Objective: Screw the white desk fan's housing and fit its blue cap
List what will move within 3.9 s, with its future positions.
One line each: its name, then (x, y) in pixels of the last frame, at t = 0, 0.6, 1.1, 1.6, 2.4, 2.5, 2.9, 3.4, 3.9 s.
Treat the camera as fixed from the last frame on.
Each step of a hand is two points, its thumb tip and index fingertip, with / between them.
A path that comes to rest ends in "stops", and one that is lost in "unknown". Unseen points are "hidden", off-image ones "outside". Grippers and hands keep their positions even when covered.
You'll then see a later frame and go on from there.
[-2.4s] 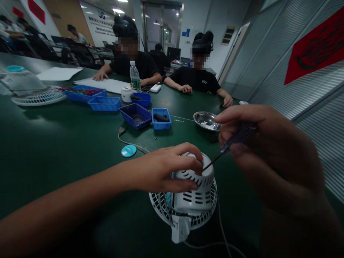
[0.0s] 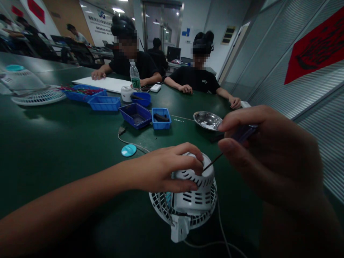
purple-handled screwdriver: (235, 140) (237, 144) (235, 142) (224, 137) (233, 142) (232, 141) (226, 138) (230, 139) (230, 139)
right hand: (222, 141)/(221, 136) (228, 143)/(219, 127) (224, 144)/(221, 127) (218, 144)/(226, 118) (225, 140)/(220, 134) (222, 141)/(219, 134) (217, 147)/(217, 125) (217, 142)/(221, 131) (224, 143)/(216, 127)

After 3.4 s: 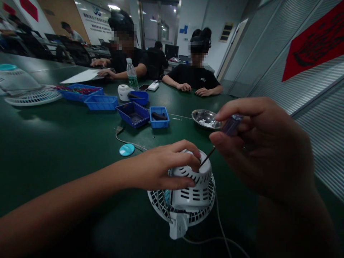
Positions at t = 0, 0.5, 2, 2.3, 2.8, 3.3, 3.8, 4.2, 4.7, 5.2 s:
purple-handled screwdriver: (224, 134) (225, 134) (230, 135) (229, 134) (229, 137) (228, 138) (245, 134) (240, 136) (239, 134) hidden
left hand: (193, 187)/(197, 176) (192, 187)/(197, 175) (192, 188)/(197, 175) (192, 187)/(197, 176) (193, 187)/(197, 176) (192, 187)/(197, 176) (192, 185)/(197, 174) (190, 177)/(195, 156) (129, 129)/(131, 129) (128, 150)/(127, 148)
right hand: (212, 138)/(216, 126) (220, 138)/(210, 122) (223, 132)/(212, 114) (216, 137)/(210, 124) (224, 141)/(213, 124) (218, 142)/(210, 121) (238, 136)/(232, 124) (234, 139)/(229, 132) (240, 134)/(231, 125) unknown

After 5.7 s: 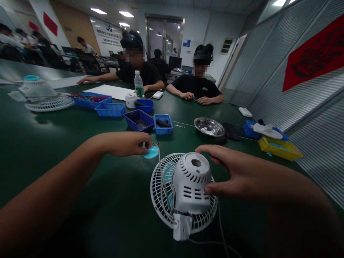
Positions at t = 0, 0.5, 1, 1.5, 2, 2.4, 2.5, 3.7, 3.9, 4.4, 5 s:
round blue fan cap: (151, 152) (165, 148) (195, 162) (201, 165) (199, 163) (199, 163) (199, 163) (200, 167) (198, 165) (195, 161) (197, 164)
left hand: (145, 152)/(147, 151) (158, 150)/(159, 147) (189, 160)/(196, 159) (198, 161)/(203, 163) (200, 162)/(196, 160) (200, 162)/(197, 159) (200, 162)/(199, 161) (200, 163)/(201, 167) (199, 167)/(201, 168) (201, 167)/(199, 167) (193, 160)/(204, 163)
right hand: (204, 190)/(195, 151) (199, 182)/(191, 156) (195, 181)/(190, 160) (196, 181)/(190, 161) (196, 181)/(193, 161) (195, 181)/(196, 163) (194, 181)/(197, 164) (196, 185)/(194, 163) (196, 185)/(193, 163) (195, 184)/(190, 161) (196, 183)/(193, 163)

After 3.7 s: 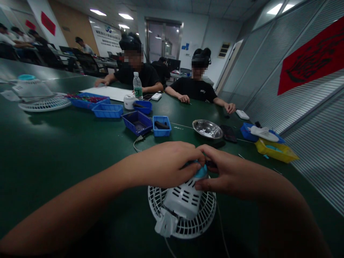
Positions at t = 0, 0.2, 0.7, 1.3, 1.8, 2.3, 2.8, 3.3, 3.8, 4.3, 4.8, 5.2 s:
round blue fan cap: (198, 171) (196, 168) (193, 164) (195, 167) stops
left hand: (198, 166)/(199, 170) (197, 170)/(199, 171) (199, 171)/(197, 170) (191, 163)/(202, 165) (192, 163)/(203, 169) (193, 164)/(200, 165) (191, 162)/(199, 165) (191, 165)/(199, 170) (194, 166)/(196, 160) (187, 162)/(198, 166) (191, 152)/(197, 158) (197, 163)/(198, 166)

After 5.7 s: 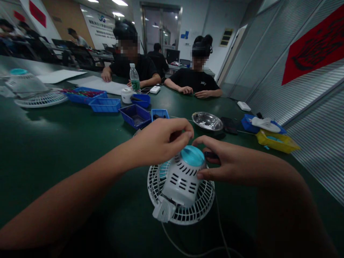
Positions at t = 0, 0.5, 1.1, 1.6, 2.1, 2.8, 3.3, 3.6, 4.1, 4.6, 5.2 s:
white desk fan: (182, 183) (189, 184) (185, 186) (181, 185) (179, 186) (163, 187) (64, 149) (59, 141) (52, 130) (45, 118) (116, 144)
purple-handled screwdriver: (211, 156) (213, 157) (208, 158) (201, 162) (200, 161) (205, 166) (196, 167) (197, 167) (196, 165) (200, 164) (205, 163)
round blue fan cap: (192, 156) (195, 157) (193, 160) (180, 157) (179, 159) (158, 157) hidden hidden hidden hidden (25, 137)
left hand: (189, 136)/(190, 143) (197, 182)/(197, 147) (188, 201)/(181, 153) (173, 188)/(168, 152) (167, 191)/(167, 155) (147, 195)/(147, 156) (60, 154)/(40, 143) unknown
right hand: (193, 176)/(189, 154) (197, 179)/(188, 153) (187, 179)/(195, 160) (182, 178)/(189, 161) (181, 178)/(187, 161) (187, 182)/(186, 169) (180, 183)/(181, 174) (180, 181)/(181, 175) (179, 178)/(182, 175) (182, 177)/(184, 175) (185, 176)/(188, 174)

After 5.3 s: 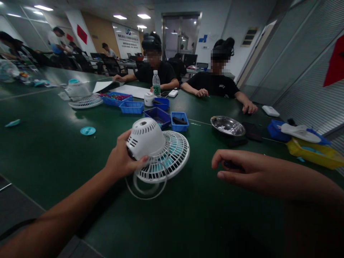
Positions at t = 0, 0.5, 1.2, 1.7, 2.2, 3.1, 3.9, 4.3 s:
white desk fan: (156, 150) (195, 182) (205, 185) (204, 183) (206, 183) stops
purple-handled screwdriver: (231, 165) (221, 156) (232, 157) (230, 154) (232, 160) (233, 161) (276, 127) (272, 125)
round blue fan cap: (88, 131) (88, 131) (88, 131) (111, 129) (155, 140) (159, 141) stops
left hand: (145, 155)/(130, 132) (190, 194)/(184, 157) (126, 126)/(124, 122) (126, 136)/(124, 131) (157, 150)/(159, 139) (147, 151)/(146, 150) (223, 153)/(222, 151) (220, 157)/(221, 156)
right hand: (213, 174)/(214, 174) (202, 168)/(196, 150) (209, 168)/(206, 152) (208, 167)/(204, 152) (211, 177)/(206, 151) (212, 178)/(204, 155) (270, 122)/(269, 118) (274, 124)/(277, 113)

